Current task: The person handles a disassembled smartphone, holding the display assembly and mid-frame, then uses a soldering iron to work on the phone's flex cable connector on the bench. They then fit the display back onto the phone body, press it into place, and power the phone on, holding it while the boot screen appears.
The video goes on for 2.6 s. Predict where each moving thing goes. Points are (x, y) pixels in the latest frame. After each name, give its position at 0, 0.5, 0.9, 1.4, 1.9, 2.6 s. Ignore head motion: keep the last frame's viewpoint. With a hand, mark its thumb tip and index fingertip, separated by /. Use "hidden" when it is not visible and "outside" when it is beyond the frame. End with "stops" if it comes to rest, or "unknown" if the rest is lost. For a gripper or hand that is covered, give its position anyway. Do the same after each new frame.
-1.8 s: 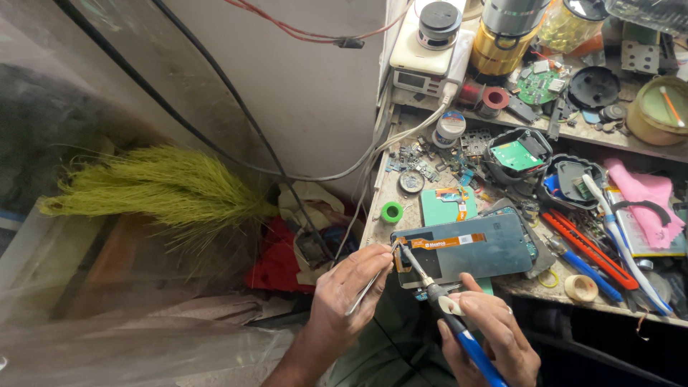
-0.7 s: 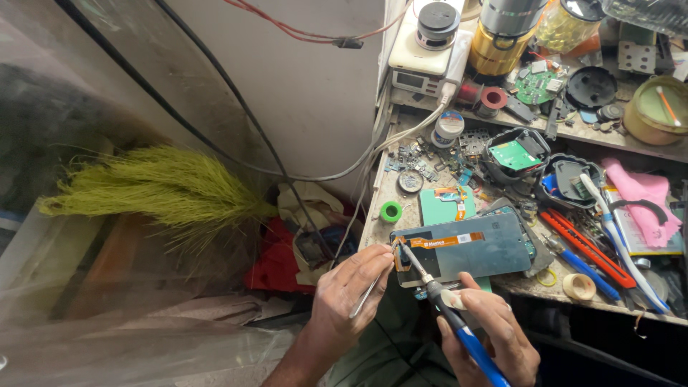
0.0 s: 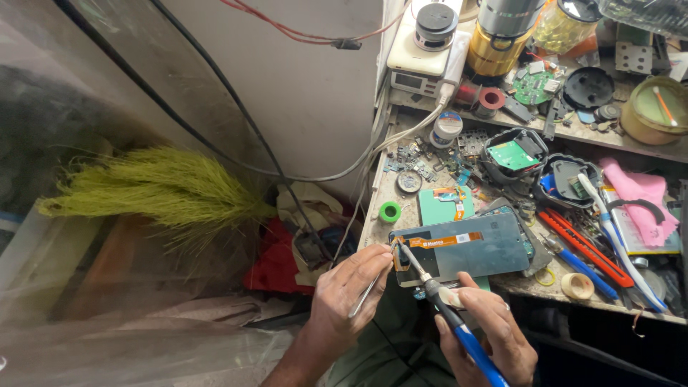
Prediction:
blue-handled soldering iron: (450, 318) (453, 316) (450, 317) (455, 316) (461, 316) (493, 324)
metal tweezers: (372, 284) (372, 284) (372, 283) (372, 283) (371, 283) (322, 298)
small piece of white tape: (449, 296) (453, 295) (450, 294) (460, 295) (467, 294) (520, 315)
left hand: (390, 269)/(388, 254) (390, 268)/(387, 255) (390, 269)/(388, 254) (390, 269)/(387, 254) (389, 268)/(387, 255) (349, 274)/(341, 263)
right hand: (439, 313)/(465, 292) (440, 312)/(470, 289) (438, 315)/(465, 290) (442, 314)/(474, 289) (448, 315)/(482, 289) (484, 320)/(514, 301)

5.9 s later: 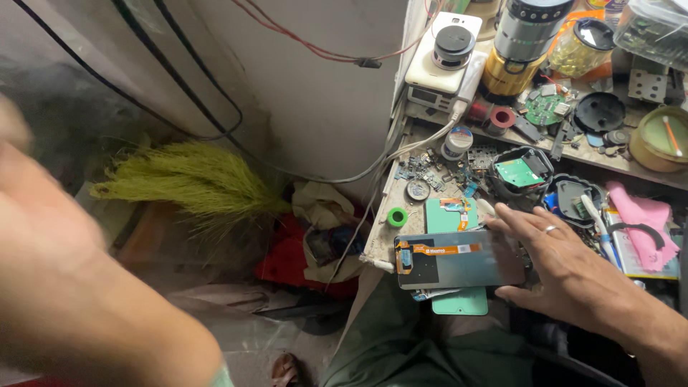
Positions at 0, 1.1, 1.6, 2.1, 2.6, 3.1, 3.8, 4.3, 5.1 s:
metal tweezers: hidden (374, 301) (380, 318) (385, 337) (386, 350) (380, 346) (371, 341) (381, 341) (380, 319)
gray-backed phone display with orange flex cable: (459, 260) (434, 332) (430, 349) (429, 341) (419, 336) (409, 334) (422, 357) (431, 364) (421, 368)
small piece of white tape: (486, 207) (505, 305) (455, 303) (432, 311) stops
right hand: (503, 291)/(502, 200) (514, 340)/(507, 300) (471, 324)/(454, 306) (443, 318)/(437, 317) (436, 317)/(431, 317) (433, 321)/(438, 318) (424, 323)/(434, 316) (432, 319)/(436, 318) (443, 320)/(430, 314)

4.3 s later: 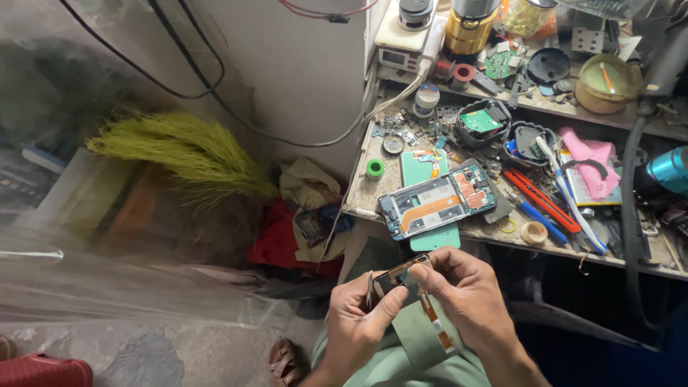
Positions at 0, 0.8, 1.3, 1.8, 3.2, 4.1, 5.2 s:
metal tweezers: (370, 290) (368, 273) (368, 256) (372, 248) (440, 207) (577, 156) (577, 156)
gray-backed phone display with orange flex cable: (418, 313) (409, 319) (413, 316) (419, 304) (616, 319) (564, 323) (479, 223)
open phone body: (436, 200) (436, 200) (436, 200) (436, 200) (436, 200) (447, 193) (411, 196)
small piece of white tape: (413, 275) (414, 270) (416, 262) (422, 252) (534, 247) (509, 351) hidden
left hand: (402, 292)/(404, 289) (407, 281)/(407, 279) (400, 271)/(404, 267) (406, 262)/(404, 261) (458, 229)/(459, 213) (453, 228)/(455, 182) (387, 239)/(401, 188)
right hand: (417, 273)/(421, 274) (428, 274)/(416, 271) (430, 265)/(418, 262) (436, 255)/(423, 247) (622, 358)/(639, 288) (649, 331)/(550, 268) (485, 250)/(480, 205)

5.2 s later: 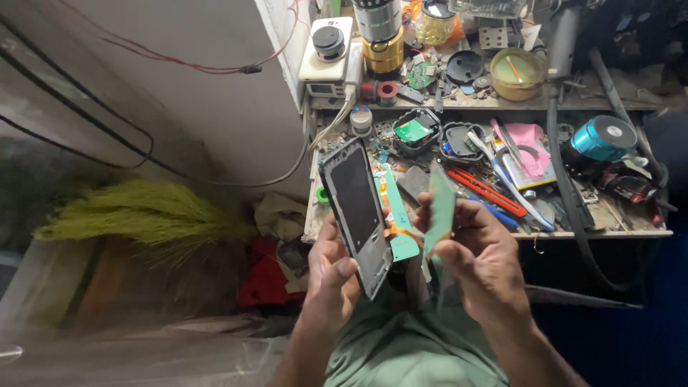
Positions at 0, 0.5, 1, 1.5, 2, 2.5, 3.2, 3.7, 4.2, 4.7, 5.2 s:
gray-backed phone display with orange flex cable: (439, 224) (412, 240) (409, 242) (393, 231) (399, 261) (400, 273) (393, 284) (388, 289) hidden hidden hidden
open phone body: (357, 217) (379, 235) (396, 240) (386, 233) (393, 266) (394, 275) (390, 282) (385, 288) (383, 298) (403, 330) (397, 309)
left hand: (352, 260)/(362, 205) (389, 283)/(359, 206) (409, 293)/(365, 222) (404, 298)/(366, 229) (370, 278)/(354, 235) (329, 269)/(334, 244) (325, 295)/(324, 276) (330, 299)/(323, 288) (379, 319)/(355, 267) (385, 344)/(401, 286) (393, 318)/(394, 295)
right hand: (447, 250)/(438, 205) (416, 257)/(412, 215) (411, 256)/(409, 211) (394, 267)/(402, 223) (380, 290)/(409, 235) (479, 283)/(475, 255) (460, 296)/(447, 276) (455, 290)/(443, 283) (429, 333)/(432, 325) (452, 301)/(440, 248) (437, 311)/(423, 296)

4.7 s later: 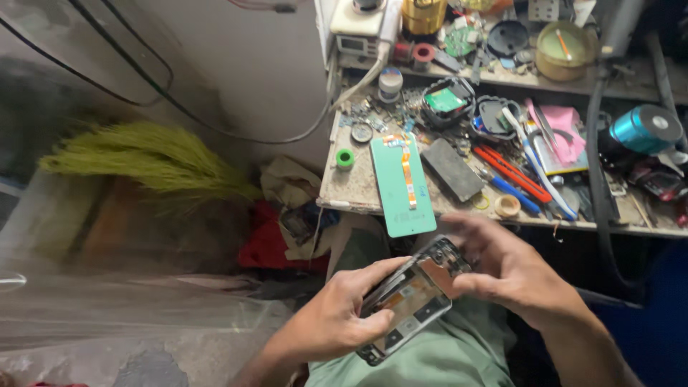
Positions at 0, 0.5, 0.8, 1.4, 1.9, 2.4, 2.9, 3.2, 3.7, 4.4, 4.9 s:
open phone body: (412, 301) (406, 283) (407, 289) (413, 290) (404, 304) (412, 303) (378, 302) (343, 303) (343, 303) (341, 295) (380, 281)
phone battery with yellow edges: (561, 158) (561, 158) (561, 158) (561, 158) (561, 158) (561, 158) (561, 158) (547, 155) (553, 157) outside (603, 255)
left hand: (387, 314)/(407, 261) (397, 291)/(401, 268) (406, 299)/(404, 274) (403, 305)/(400, 282) (385, 321)/(386, 270) (407, 297)/(407, 296) (365, 298)/(369, 285) (330, 297)/(333, 283) (329, 299)/(332, 283) (327, 293)/(328, 277) (365, 277)/(365, 261)
right hand: (457, 280)/(450, 228) (438, 290)/(425, 274) (438, 296)/(427, 278) (437, 290)/(436, 281) (429, 288)/(427, 284) (426, 275)/(422, 272) (518, 208)/(527, 193) (547, 176)/(565, 173) (555, 180)/(578, 175) outside (629, 280)/(590, 252)

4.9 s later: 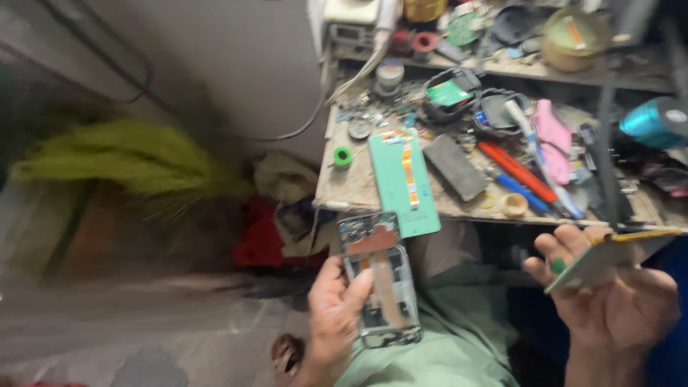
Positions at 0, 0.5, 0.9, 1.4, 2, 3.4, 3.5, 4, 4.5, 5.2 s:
open phone body: (380, 281) (383, 275) (393, 272) (394, 268) (391, 271) (397, 292) (399, 292) (400, 292) (401, 292) (394, 285)
phone battery with yellow edges: (613, 256) (478, 321) (411, 298) (396, 288) (397, 287) (401, 312) (402, 313) (402, 312) (402, 311) (397, 306)
left hand: (364, 277)/(364, 260) (370, 275)/(368, 258) (374, 276)/(377, 255) (383, 282)/(378, 257) (384, 283)/(374, 255) (388, 280)/(390, 272) (390, 280)/(391, 272) (393, 279)/(393, 273) (393, 279)/(392, 276) (387, 273)/(388, 265)
right hand: (634, 277)/(595, 248) (502, 306)/(455, 284) (426, 298)/(435, 254) (417, 277)/(423, 249) (413, 274)/(421, 249) (415, 272)/(409, 264) (415, 270)/(409, 262) (415, 269)/(409, 261) (420, 269)/(410, 262) (412, 265)/(404, 261)

